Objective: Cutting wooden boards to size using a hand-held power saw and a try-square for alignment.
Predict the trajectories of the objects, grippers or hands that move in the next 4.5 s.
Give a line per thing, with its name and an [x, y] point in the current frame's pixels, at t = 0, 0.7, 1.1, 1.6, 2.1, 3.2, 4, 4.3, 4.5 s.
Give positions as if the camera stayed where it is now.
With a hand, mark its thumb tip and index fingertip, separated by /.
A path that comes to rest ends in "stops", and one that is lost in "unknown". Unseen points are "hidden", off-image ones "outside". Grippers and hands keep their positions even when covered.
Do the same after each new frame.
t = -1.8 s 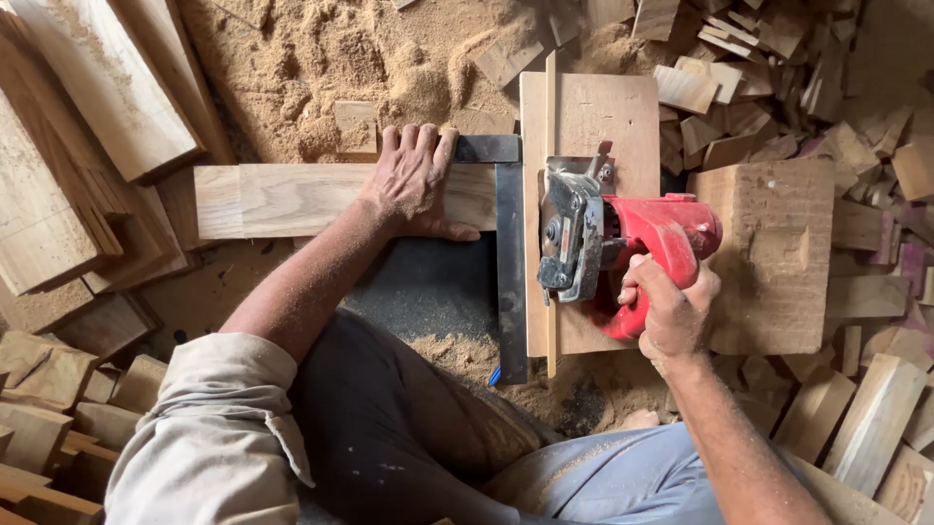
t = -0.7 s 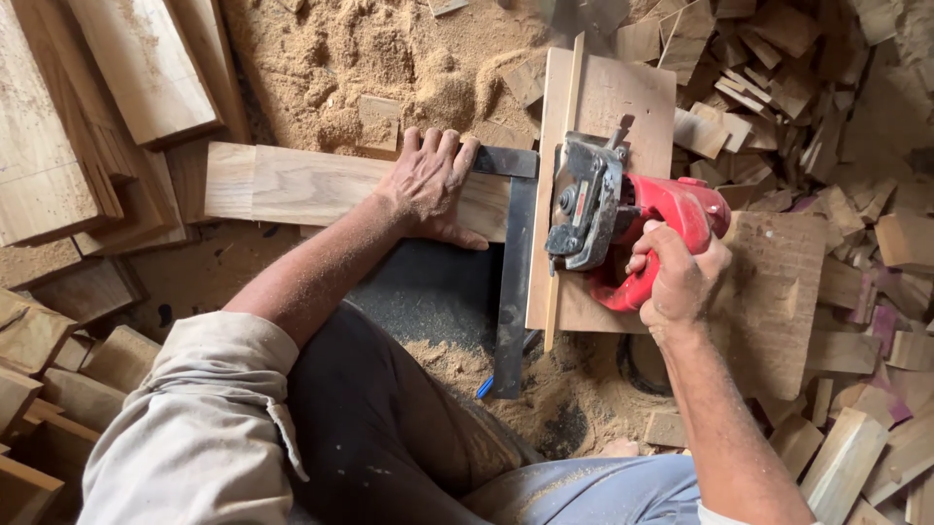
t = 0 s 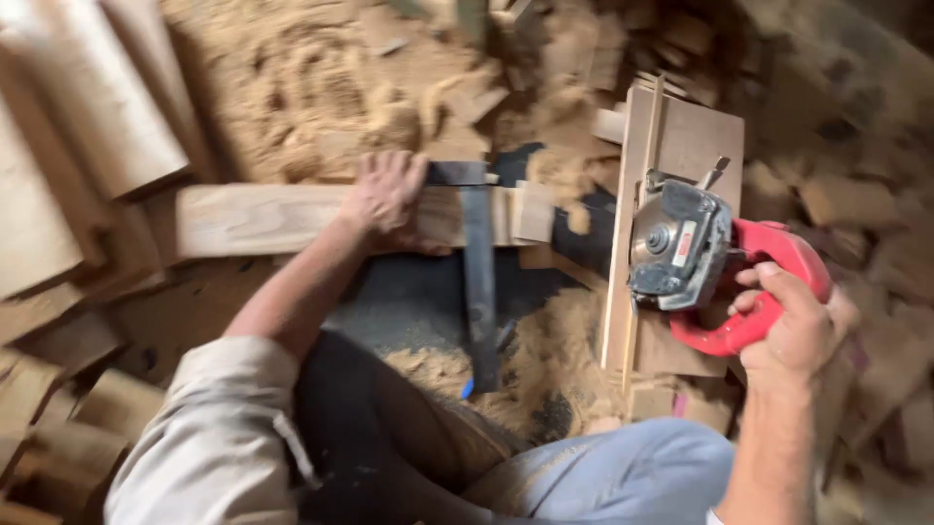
red power saw with wooden base plate: [700, 255] [754, 269] [648, 248] stops
dark metal try-square: [479, 255] [471, 258] [469, 259] [481, 251] [487, 201] [460, 157] [457, 108] [433, 90] [441, 110]
pale grained wooden board: [350, 219] [354, 222] [353, 219] [367, 209] [371, 193] hidden hidden hidden hidden
left hand: [414, 223]/[417, 151] [435, 250]/[414, 145] [438, 249]/[414, 145] [436, 246]/[425, 148] [425, 232]/[401, 145] unknown
right hand: [764, 267]/[762, 238] [793, 268]/[808, 257] [533, 244]/[537, 174] [539, 203]/[562, 183] [481, 276]/[487, 276] [443, 172]/[444, 177] [439, 190]/[450, 190] [424, 162]/[425, 162] [431, 179]/[433, 182]

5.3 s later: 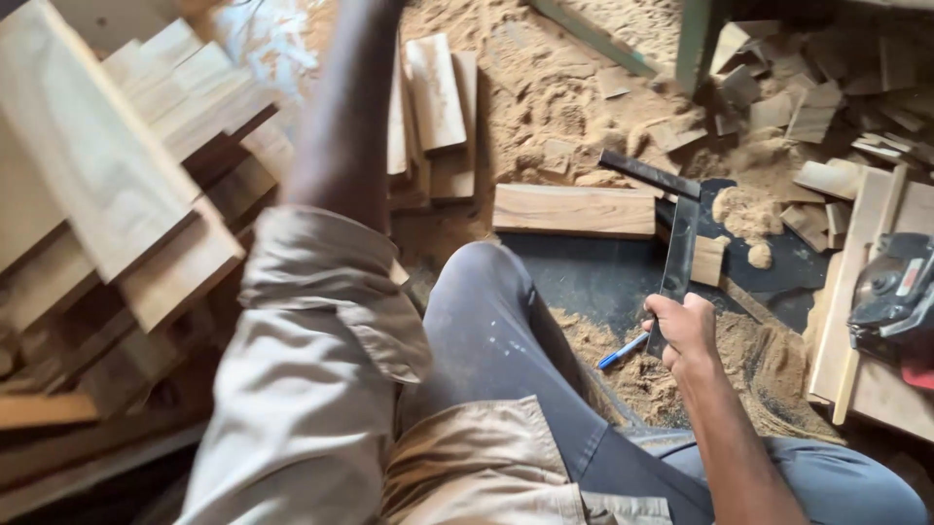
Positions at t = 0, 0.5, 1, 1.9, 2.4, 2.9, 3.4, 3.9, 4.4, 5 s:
red power saw with wooden base plate: [886, 299] [886, 299] [886, 299] [886, 299] [886, 299] [886, 299] [886, 299] outside [876, 323] [705, 290]
dark metal try-square: [680, 245] [764, 250] [744, 244] [771, 280] [735, 280] [671, 267] [630, 275] [620, 284] stops
tan wooden board with pencil lines: [395, 117] [386, 104] [381, 105] [589, 220] [588, 226] [590, 227] [575, 230] [578, 230] [575, 229] [561, 223]
left hand: [375, 84]/[312, 62] [407, 156]/[366, 145] [400, 151]/[410, 157] [568, 254]/[594, 189] [578, 259]/[617, 203] [612, 257]/[619, 195] [625, 227]/[603, 191] [625, 219]/[599, 193] stops
right hand: [651, 304]/[658, 301] [701, 352]/[713, 354] [683, 339]/[685, 340] [701, 366]/[713, 367] [679, 358]/[691, 357] [637, 328]/[651, 332] [614, 327]/[639, 329] outside [923, 334]/outside [722, 317]/[724, 320]

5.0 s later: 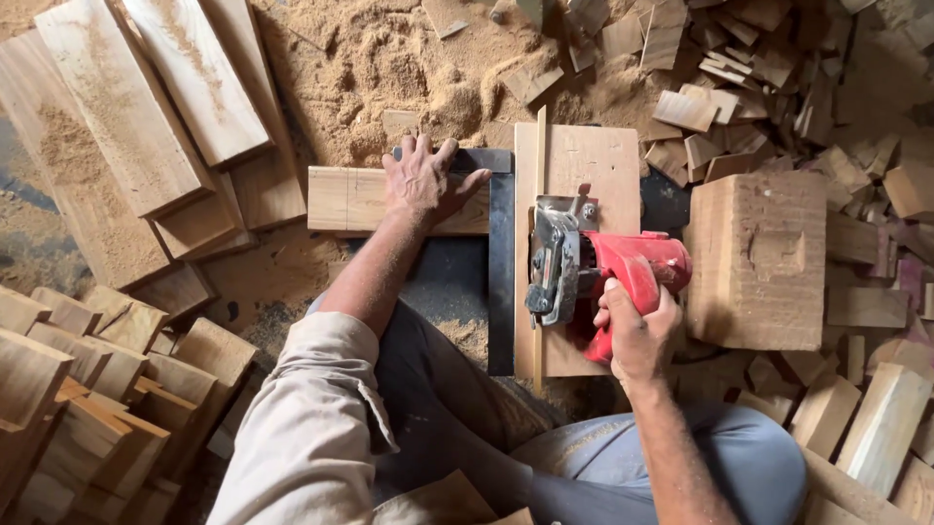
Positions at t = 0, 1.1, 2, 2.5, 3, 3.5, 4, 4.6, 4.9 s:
red power saw with wooden base plate: [591, 260] [584, 245] [585, 240] [581, 230] [578, 215] [575, 199] [574, 186] [572, 170] [572, 147]
right hand: [612, 284]/[613, 284] [614, 272]/[612, 276] [617, 266]/[614, 264] [615, 254]/[614, 248] [615, 233]/[615, 229] [611, 210]/[613, 207] [608, 193]/[607, 190] [604, 171]/[602, 168] [595, 141]/[598, 136]

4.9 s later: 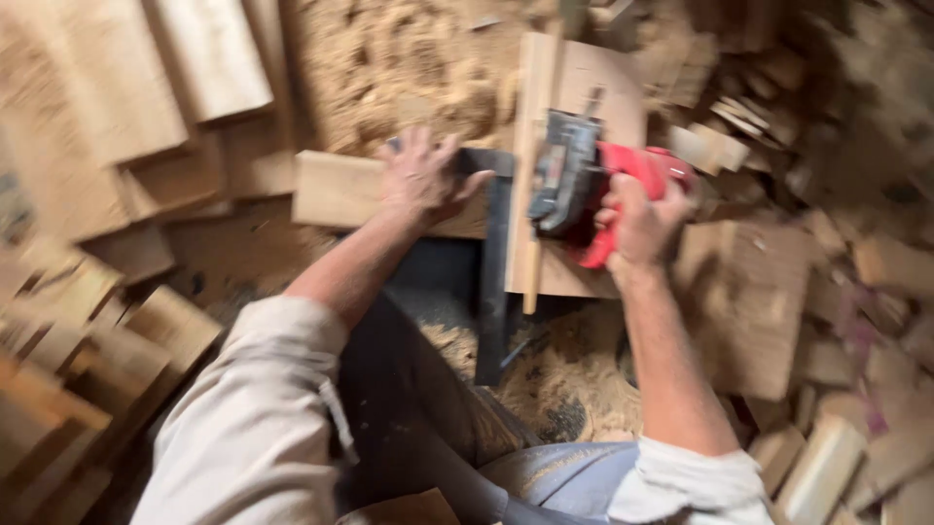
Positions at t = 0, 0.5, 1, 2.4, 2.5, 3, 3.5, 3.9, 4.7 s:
red power saw with wooden base plate: [595, 178] [743, 300] [762, 288] [763, 296] stops
dark metal try-square: [496, 251] [496, 258] [501, 253] [553, 239] [613, 231] [788, 255] [718, 238] [627, 246] [520, 242]
tan wooden board with pencil lines: [406, 194] [431, 200] [438, 199] [450, 197] [461, 198] [455, 204] [466, 198] [458, 199] [451, 191]
left hand: [486, 180]/[450, 144] [494, 182]/[461, 140] [498, 180]/[465, 147] [492, 179]/[472, 134] [493, 179]/[473, 134] [448, 240]/[480, 179] [459, 245]/[481, 163] [452, 237]/[483, 160] [500, 227]/[504, 136]
right hand: [623, 178]/[626, 174] [801, 321]/[814, 300] [836, 304]/[856, 301] [528, 300]/[533, 302] [575, 298]/[581, 303] [686, 336]/[691, 353] [643, 334]/[645, 345] [580, 326]/[588, 334] [490, 309]/[501, 318]

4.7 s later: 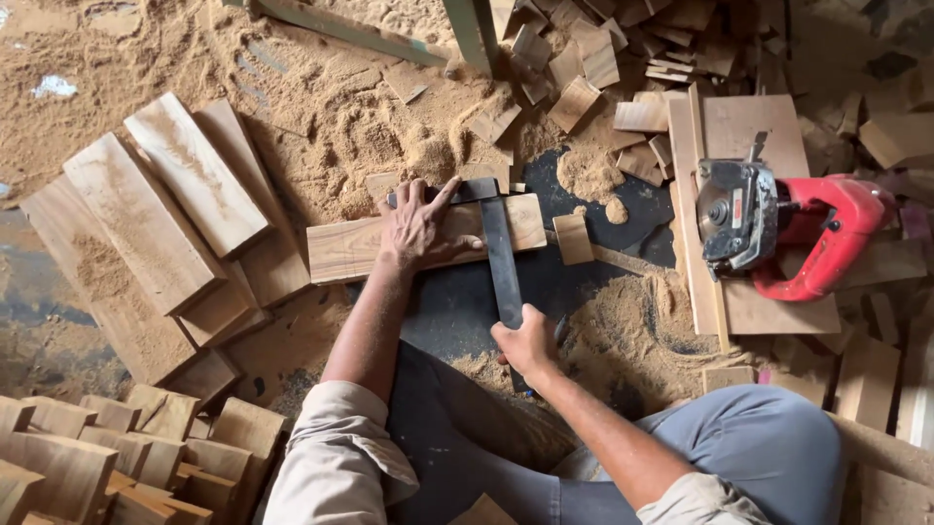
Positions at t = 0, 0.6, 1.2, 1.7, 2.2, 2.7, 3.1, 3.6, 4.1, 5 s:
red power saw with wooden base plate: [766, 219] [766, 219] [766, 219] [765, 232] [599, 265] [594, 259] [590, 252] [586, 244] [584, 242] [580, 239]
tan wooden board with pencil lines: [426, 238] [432, 241] [438, 239] [435, 244] [411, 241] stops
left hand: [479, 249]/[452, 175] [466, 274]/[457, 184] [437, 233]/[463, 190] [464, 266]/[469, 194] [468, 274]/[465, 187] [450, 256]/[465, 180] [452, 252]/[464, 178] [471, 265]/[462, 175] stops

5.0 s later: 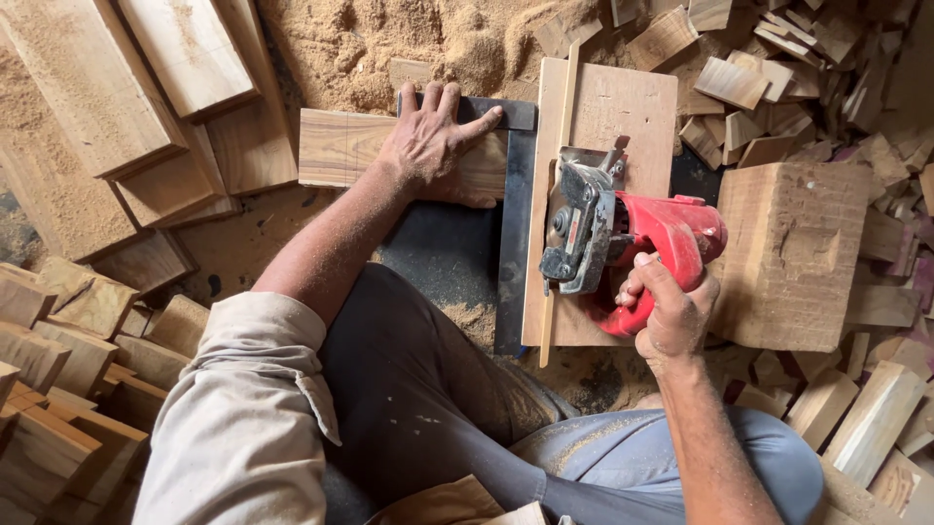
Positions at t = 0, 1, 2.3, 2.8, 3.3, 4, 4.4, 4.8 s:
red power saw with wooden base plate: [613, 222] [611, 199] [604, 153] [601, 128] [743, 210] [808, 245] [799, 257] [799, 257]
dark metal try-square: [515, 214] [511, 213] [507, 213] [504, 212] [505, 222] [495, 218] [494, 219] [500, 224]
tan wooden board with pencil lines: [416, 155] [410, 158] [406, 158] [400, 154] [419, 163] [432, 157] [434, 163] [430, 165]
left hand: [481, 205]/[497, 106] [459, 163]/[493, 109] [475, 212]/[482, 112] [472, 212]/[482, 110] [445, 178]/[485, 114] [450, 193]/[482, 104] [449, 201]/[480, 112] [458, 212]/[484, 117]
right hand: [644, 258]/[648, 265] [643, 225]/[644, 230] [633, 163]/[633, 154] [629, 134]/[630, 123] [804, 229]/[797, 226] [899, 265]/[926, 256] [564, 232]/[587, 161] [627, 106]/[675, 72]

